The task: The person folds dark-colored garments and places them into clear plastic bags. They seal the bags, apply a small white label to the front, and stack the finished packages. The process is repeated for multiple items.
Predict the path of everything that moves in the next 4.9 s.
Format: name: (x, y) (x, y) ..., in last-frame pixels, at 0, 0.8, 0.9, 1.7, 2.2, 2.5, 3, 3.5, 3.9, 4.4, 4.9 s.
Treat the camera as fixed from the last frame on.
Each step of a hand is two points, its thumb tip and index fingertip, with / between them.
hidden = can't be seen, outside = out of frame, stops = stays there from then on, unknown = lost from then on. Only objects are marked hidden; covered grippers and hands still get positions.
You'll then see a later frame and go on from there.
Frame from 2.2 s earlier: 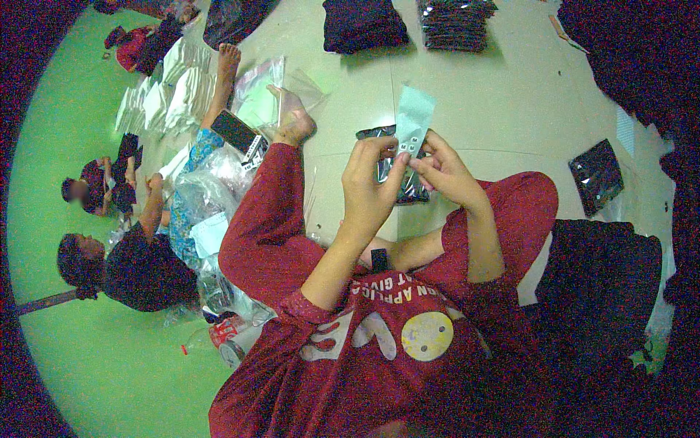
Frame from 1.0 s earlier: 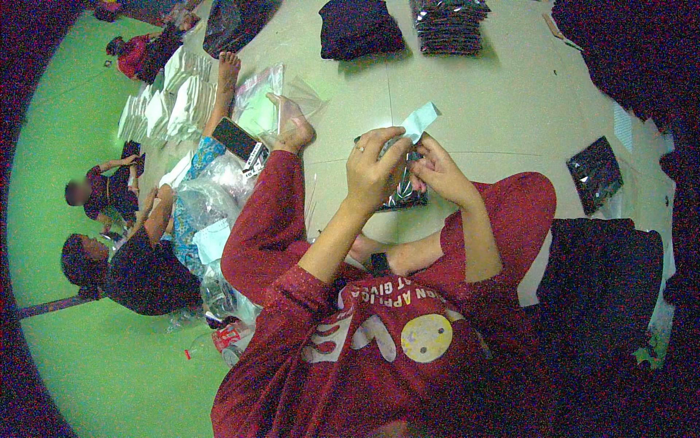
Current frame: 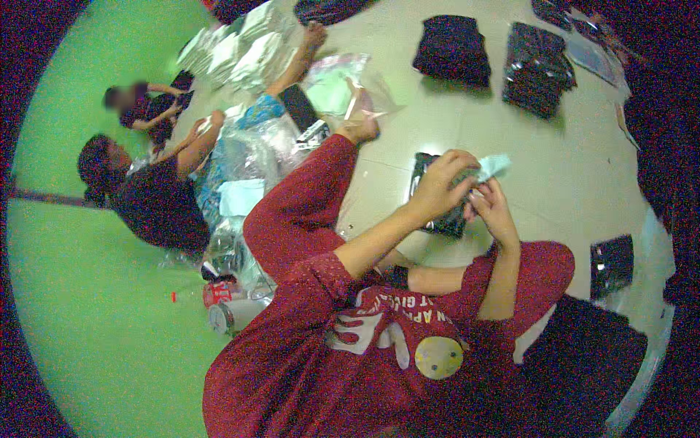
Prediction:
light blue sticker sheet: (488, 169) (467, 164) (467, 165) (484, 173) (480, 170) (485, 169) (492, 167) (511, 165) (530, 167) (520, 169) (532, 168)
dark garment sealed in plastic: (429, 191) (429, 191) (429, 191) (429, 191) (429, 191) (429, 191) (429, 191) (429, 191) (461, 176) (460, 174) (466, 179)
left hand: (472, 181)/(474, 167) (450, 184)/(453, 175) (450, 185)/(453, 176) (463, 189)/(466, 178) (468, 195)/(469, 181) (466, 195)/(465, 182) (471, 188)/(471, 179) (414, 154)/(411, 155) (422, 168)/(421, 162) (468, 194)/(460, 162) (458, 233)/(464, 210)
right hand: (469, 197)/(472, 173) (469, 202)/(468, 179) (469, 202)/(468, 180) (477, 189)/(472, 174) (471, 189)/(466, 183) (471, 190)/(468, 185) (477, 186)/(476, 184) (513, 176)/(510, 171) (529, 176)/(529, 181) (523, 179)/(522, 178) (533, 178)/(532, 177)

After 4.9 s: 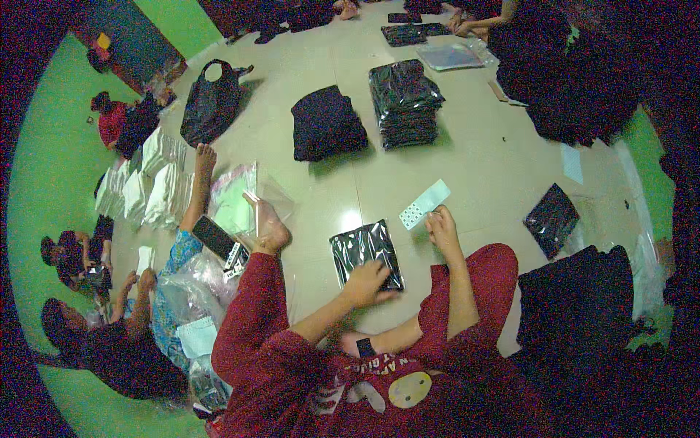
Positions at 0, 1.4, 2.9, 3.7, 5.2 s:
light blue sticker sheet: (424, 204) (434, 199) (207, 313) (210, 320) (210, 320)
dark garment sealed in plastic: (365, 257) (407, 80) (404, 85) stops
clear plastic bag: (269, 207) (269, 207) (269, 207) (263, 220) (358, 281)
left hand: (390, 288)/(385, 268) (424, 111)/(419, 88) (212, 317)/(198, 312) (238, 248)/(235, 244) (325, 270)/(311, 262)
right hand: (428, 212)/(427, 212) (438, 212)/(436, 208) (392, 269)/(389, 261) (376, 284)/(378, 276) (407, 259)/(399, 250)

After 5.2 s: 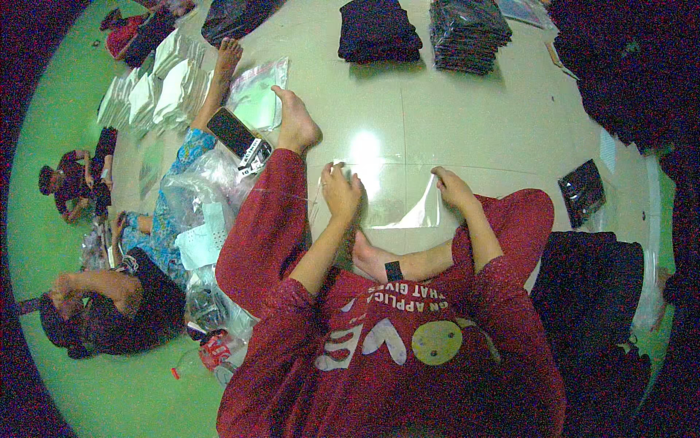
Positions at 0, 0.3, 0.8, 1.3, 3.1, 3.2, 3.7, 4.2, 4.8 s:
clear plastic bag: (385, 197) (385, 194) (403, 193) (394, 190) (417, 209) (418, 205) (416, 194) stops
left hand: (354, 179)/(340, 167) (346, 200)/(330, 195) (346, 189)/(348, 186) (411, 191)/(408, 187) (425, 192)/(417, 188) (426, 188)/(420, 186) (435, 187)/(429, 180) (404, 205)/(406, 188) (202, 199)/(204, 195)
right hand: (442, 184)/(434, 173) (443, 184)/(436, 171) (461, 179)/(459, 160) (405, 203)/(398, 174) (430, 207)/(424, 171) (431, 201)/(426, 165) (437, 202)/(434, 162) (435, 203)/(420, 183) (434, 202)/(417, 186)

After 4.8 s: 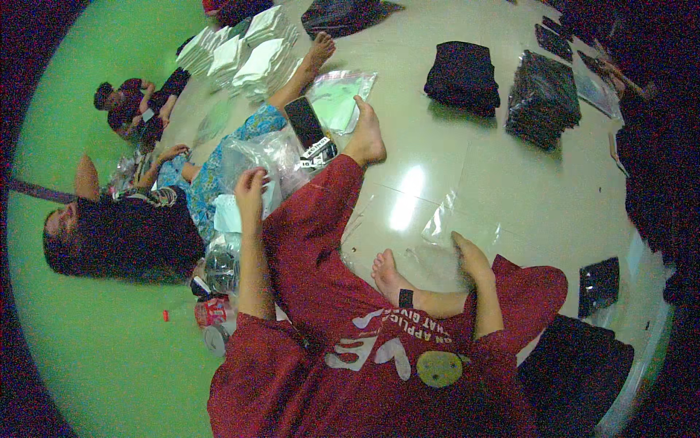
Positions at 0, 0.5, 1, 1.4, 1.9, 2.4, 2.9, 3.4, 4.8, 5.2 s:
clear plastic bag: (448, 235) (460, 226) (465, 232) (460, 233) (459, 230) (453, 244) (453, 245) (454, 242) (453, 224) (454, 203)
folded dark garment: (463, 73) (463, 73) (463, 73) (465, 71) (465, 69) (434, 177) (430, 183) (425, 172) (414, 269) (420, 234)
left hand: (260, 172)/(262, 169) (465, 96)/(463, 87) (485, 89)/(482, 75) (494, 101)/(486, 77) (456, 46)/(461, 53) (441, 211)/(446, 194) (412, 178)/(402, 174) (404, 169)/(416, 155) (391, 268)/(406, 265) (398, 247)/(409, 239)
right hand: (465, 252)/(455, 232) (458, 260)/(451, 236) (449, 262)/(444, 242) (446, 263)/(439, 242) (446, 262)/(441, 241) (450, 251)/(446, 239) (454, 254)/(448, 238) (449, 255)/(447, 238) (456, 243)/(447, 223) (457, 215)/(448, 194)

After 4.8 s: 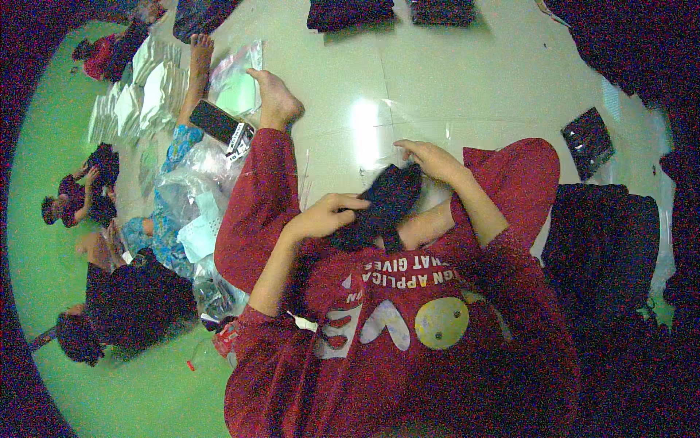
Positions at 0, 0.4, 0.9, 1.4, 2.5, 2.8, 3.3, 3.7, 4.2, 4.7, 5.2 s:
clear plastic bag: (402, 140) (392, 118) (390, 106) (409, 99) (424, 100) (384, 91) (423, 87) (383, 93) (377, 98) (371, 104) (380, 104)
folded dark garment: (381, 205) (369, 166) (374, 163) (394, 150) (421, 132) (374, 110) (407, 119) (379, 113) (385, 117) (378, 126) (381, 119)
left hand: (353, 216)/(369, 205) (351, 191)/(359, 178) (362, 176)/(367, 166) (387, 157)/(389, 146) (409, 135)/(411, 127) (377, 152)/(372, 129) (395, 131)/(397, 116) (386, 141)/(380, 127) (382, 134)/(368, 120) (408, 145)/(392, 121) (415, 159)/(408, 135)
right hand: (416, 158)/(397, 142) (401, 129)/(380, 113) (384, 127)/(374, 91) (449, 128)/(463, 99) (441, 132)/(444, 128) (428, 134)/(430, 133) (422, 142)/(423, 142) (419, 142)/(419, 142) (422, 144)/(424, 142) (420, 147)/(423, 145) (428, 147)/(429, 145)

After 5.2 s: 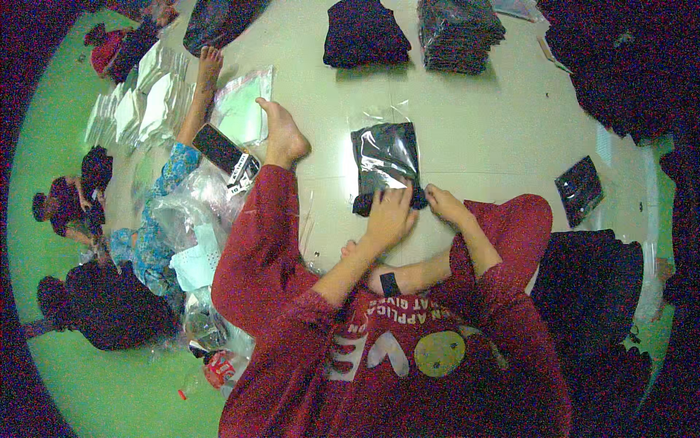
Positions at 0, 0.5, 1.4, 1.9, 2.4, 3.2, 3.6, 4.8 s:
clear plastic bag: (385, 150) (389, 150) (390, 154) (389, 158) (399, 215) (383, 158) (385, 149) (382, 144)
folded dark garment: (387, 166) (392, 164) (392, 164) (392, 167) (398, 225) (382, 152) (385, 144) (380, 138)
left hand: (416, 208)/(412, 184) (398, 149)/(384, 128) (363, 194)/(366, 197) (361, 200)/(355, 204) (324, 169)/(330, 177) (407, 140)/(391, 114) (419, 145)/(396, 115) (414, 198)/(412, 192)
right hand: (427, 194)/(427, 192) (427, 195)/(427, 194) (427, 194)/(428, 191) (426, 193)/(427, 187) (464, 154)/(460, 156) (429, 195)/(432, 196) (425, 193)/(426, 193) (400, 167)/(410, 127)

